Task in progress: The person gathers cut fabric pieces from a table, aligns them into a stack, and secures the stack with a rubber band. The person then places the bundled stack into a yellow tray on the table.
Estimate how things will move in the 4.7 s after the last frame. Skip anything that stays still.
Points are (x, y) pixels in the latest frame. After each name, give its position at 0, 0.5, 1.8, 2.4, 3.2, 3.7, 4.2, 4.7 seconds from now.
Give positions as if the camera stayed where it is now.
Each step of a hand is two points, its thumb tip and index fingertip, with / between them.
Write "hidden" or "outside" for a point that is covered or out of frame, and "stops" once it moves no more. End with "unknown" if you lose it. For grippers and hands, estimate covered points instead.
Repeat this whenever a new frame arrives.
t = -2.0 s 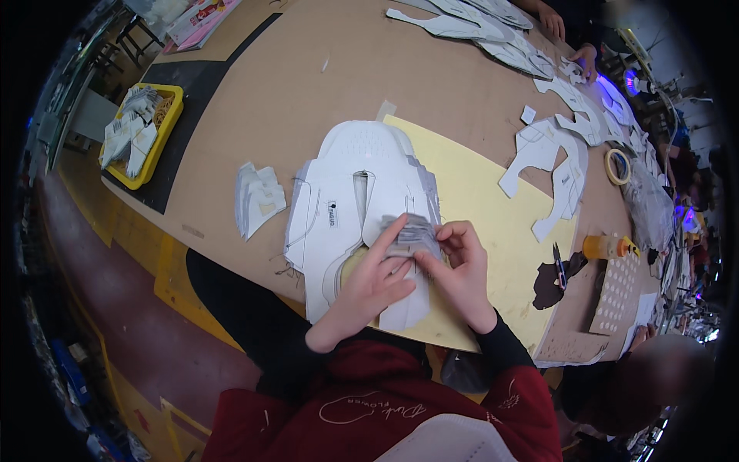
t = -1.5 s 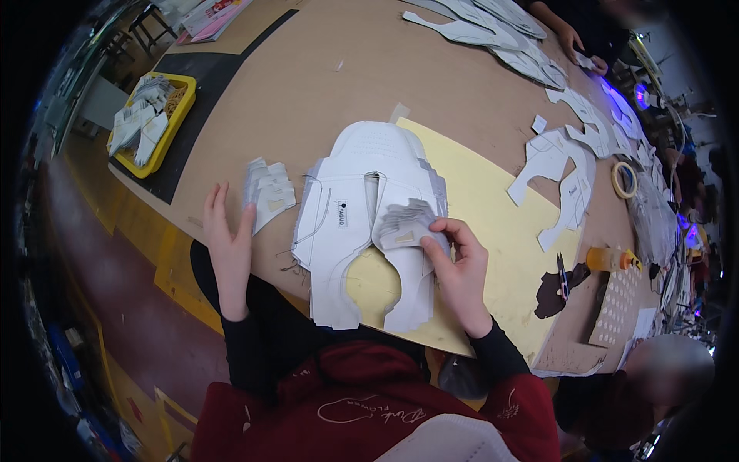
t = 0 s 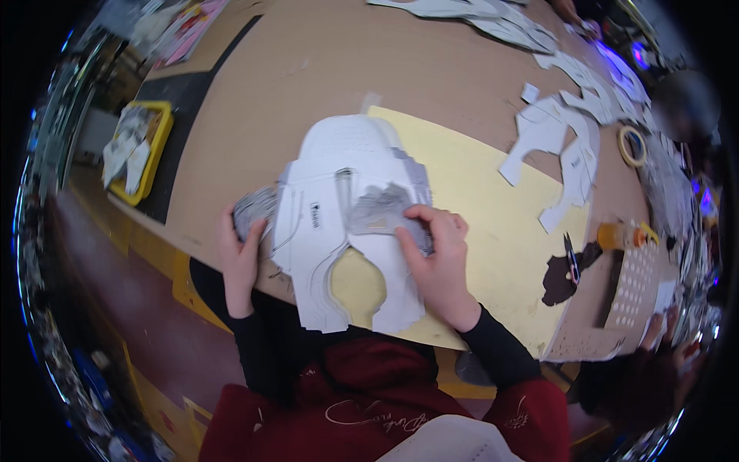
stack of small grey fabric pieces: (387, 213) (393, 206) (310, 242) stops
stack of small grey fabric pieces: (254, 213) (251, 216) (343, 296) (344, 292) (336, 292) (355, 284) (336, 279) (296, 255)
left hand: (259, 221)/(242, 202) (270, 223)/(246, 199) (331, 296)/(328, 250) (333, 292)/(326, 263) (340, 302)/(329, 279) (351, 305)/(352, 285) (352, 302)/(327, 267) (312, 265)/(299, 238)
right hand: (405, 235)/(411, 215) (423, 219)/(436, 179) (373, 274)/(360, 217) (378, 271)/(359, 222) (378, 269)/(361, 221) (397, 259)/(367, 217) (379, 268)/(370, 212) (387, 246)/(406, 190)

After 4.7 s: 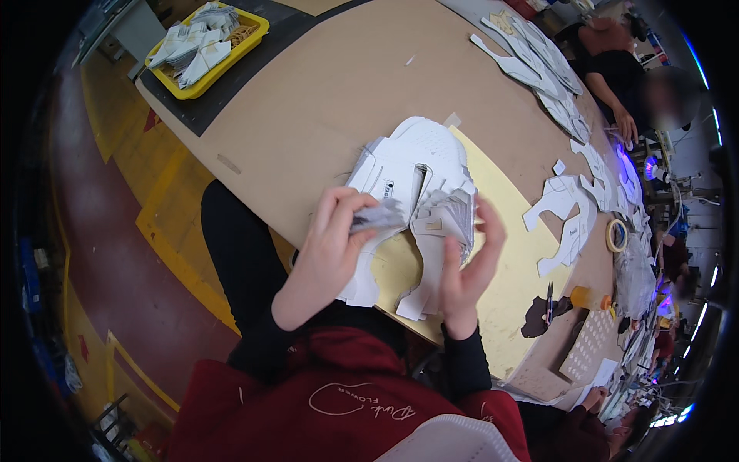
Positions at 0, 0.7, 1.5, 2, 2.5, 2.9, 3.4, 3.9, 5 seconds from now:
stack of small grey fabric pieces: (445, 216) (431, 228) hidden hidden hidden hidden hidden hidden hidden
stack of small grey fabric pieces: (376, 217) (376, 189) (365, 194) (362, 188) (364, 190) (370, 179) (366, 191) (364, 201) (341, 195)
left hand: (366, 234)/(367, 205) (368, 204)/(371, 175) (372, 215)/(348, 165) (365, 207)/(341, 164) (363, 216)/(344, 169) (360, 206)/(353, 153) (368, 218)/(363, 154) (367, 226)/(354, 159) (343, 216)/(340, 165)
right hand: (442, 240)/(483, 201) (435, 241)/(450, 212) (376, 237)/(381, 200) (473, 211)/(480, 212) (381, 204)/(384, 198) (398, 203)/(424, 161) (341, 222)/(392, 164) (343, 224)/(389, 168) (333, 229)/(375, 168)

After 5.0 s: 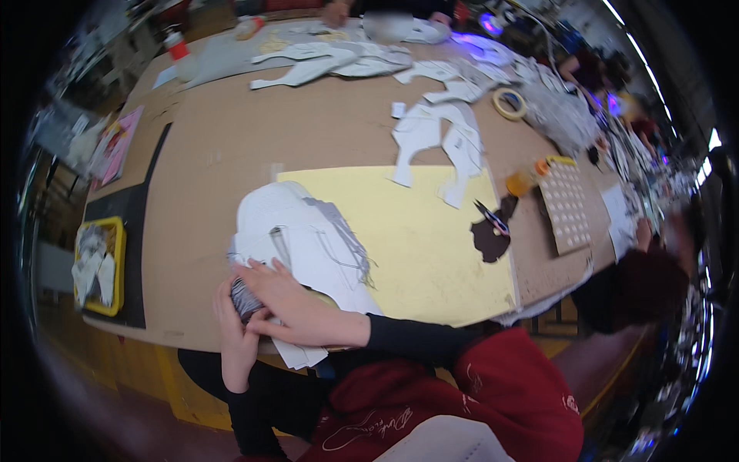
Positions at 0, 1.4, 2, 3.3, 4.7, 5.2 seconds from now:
stack of small grey fabric pieces: (246, 298) (208, 281) (210, 283) (225, 276) (240, 282) (262, 297)
yellow rubber band: hidden hidden (121, 209) (232, 367) (237, 278) (242, 300)
left hand: (264, 309)/(233, 276) (205, 290)/(204, 273) (204, 292)/(206, 272) (224, 281)/(220, 263) (256, 311)/(221, 265) (293, 318)/(265, 276)
right hand: (256, 327)/(244, 265) (129, 211)/(124, 209) (104, 179)/(106, 185) (291, 401)/(230, 383) (226, 319)/(203, 237) (244, 331)/(235, 306)

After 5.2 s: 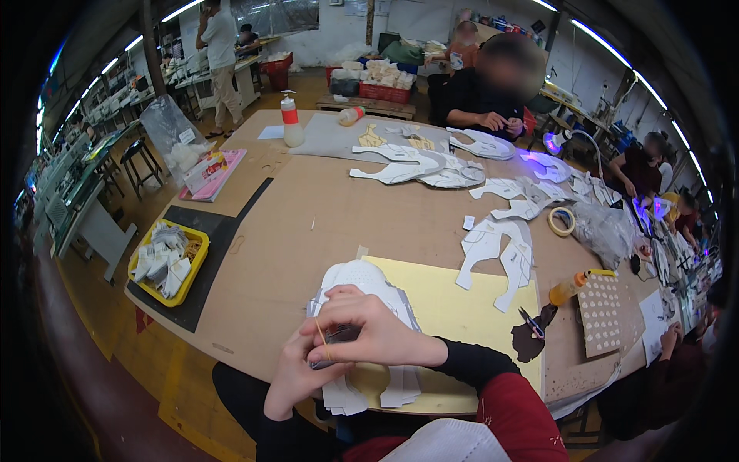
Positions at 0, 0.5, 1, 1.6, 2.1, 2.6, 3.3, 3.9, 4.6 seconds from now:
stack of small grey fabric pieces: (333, 341) (316, 317) (245, 309) (273, 314) (304, 328) (276, 319) (322, 342) (323, 343) (292, 317)
yellow rubber band: (322, 335) (307, 352) (275, 331) (308, 306) (315, 310) (304, 324) (317, 328) (315, 324) (297, 324)
left hand: (349, 367)/(335, 329) (329, 333)/(302, 299) (232, 318)/(238, 299) (282, 329)/(254, 305) (319, 350)/(288, 313) (289, 339)/(258, 307) (330, 361)/(310, 325) (336, 361)/(310, 320) (298, 326)/(282, 299)
right hand: (316, 358)/(313, 338) (316, 390)/(312, 378) (304, 339)/(336, 359) (302, 312)/(296, 276) (304, 325)/(296, 293) (303, 356)/(287, 289) (316, 317)/(311, 323) (318, 318)/(312, 313) (323, 322)/(317, 310)

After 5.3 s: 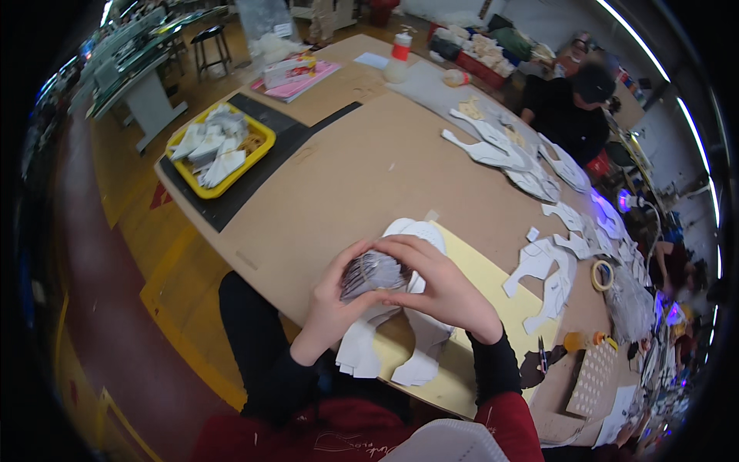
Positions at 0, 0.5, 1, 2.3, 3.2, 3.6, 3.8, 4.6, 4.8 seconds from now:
stack of small grey fabric pieces: (372, 274) (435, 260) (433, 295) (466, 295) (424, 279) hidden hidden hidden hidden
stack of large white shoe upper pieces: (398, 312) (398, 312) (402, 286) (394, 281) (400, 289) (429, 301) (442, 304) (455, 299) (449, 297)
left hand: (378, 293)/(357, 241) (351, 257)/(340, 233) (350, 269)/(347, 266) (372, 271)/(359, 261) (373, 295)/(352, 265) (417, 309)/(411, 286) (412, 291)/(407, 270) (445, 298)/(421, 249) (433, 288)/(417, 254)
right hand: (385, 301)/(376, 244) (439, 279)/(439, 239) (437, 305)/(435, 277) (465, 309)/(468, 275) (426, 257)/(431, 255) (434, 275)/(436, 270) (445, 263)/(436, 259) (455, 288)/(460, 259) (450, 287)/(452, 264)

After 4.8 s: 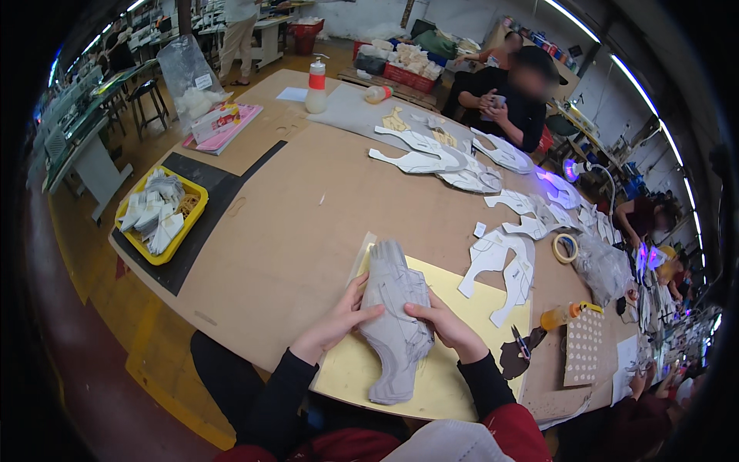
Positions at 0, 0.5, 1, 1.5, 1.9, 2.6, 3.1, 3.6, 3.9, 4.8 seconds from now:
stack of small grey fabric pieces: hidden hidden hidden (309, 269) (282, 278) (319, 279) (336, 293) hidden hidden (331, 266)
stack of large white shoe upper pieces: (394, 319) (353, 287) (332, 293) (311, 278) (286, 288) (318, 284) (334, 297) (368, 347) (359, 301) (328, 289)
yellow rubber band: hidden hidden hidden (304, 261) (279, 273) (318, 273) (336, 286) hidden hidden hidden
yellow rubber band: (234, 204) (234, 204) (234, 204) (234, 204) hidden hidden hidden hidden (358, 306) (323, 266)
left hand: (387, 309)/(369, 278) (314, 288)/(345, 273) (303, 276)/(344, 264) (273, 271)/(311, 242) (281, 275)/(321, 254) (294, 273)/(333, 262) (318, 283)/(354, 281) (357, 294)/(379, 305) (322, 275)/(362, 277) (285, 275)/(330, 265)
right hand: (405, 305)/(405, 280) (340, 307)/(361, 249) (310, 295)/(337, 227) (327, 162)/(325, 152) (256, 205)/(255, 196) (377, 223)/(374, 195) (415, 256)/(417, 206) (379, 349)/(306, 247) (444, 342)/(387, 271) (397, 249)/(394, 232)

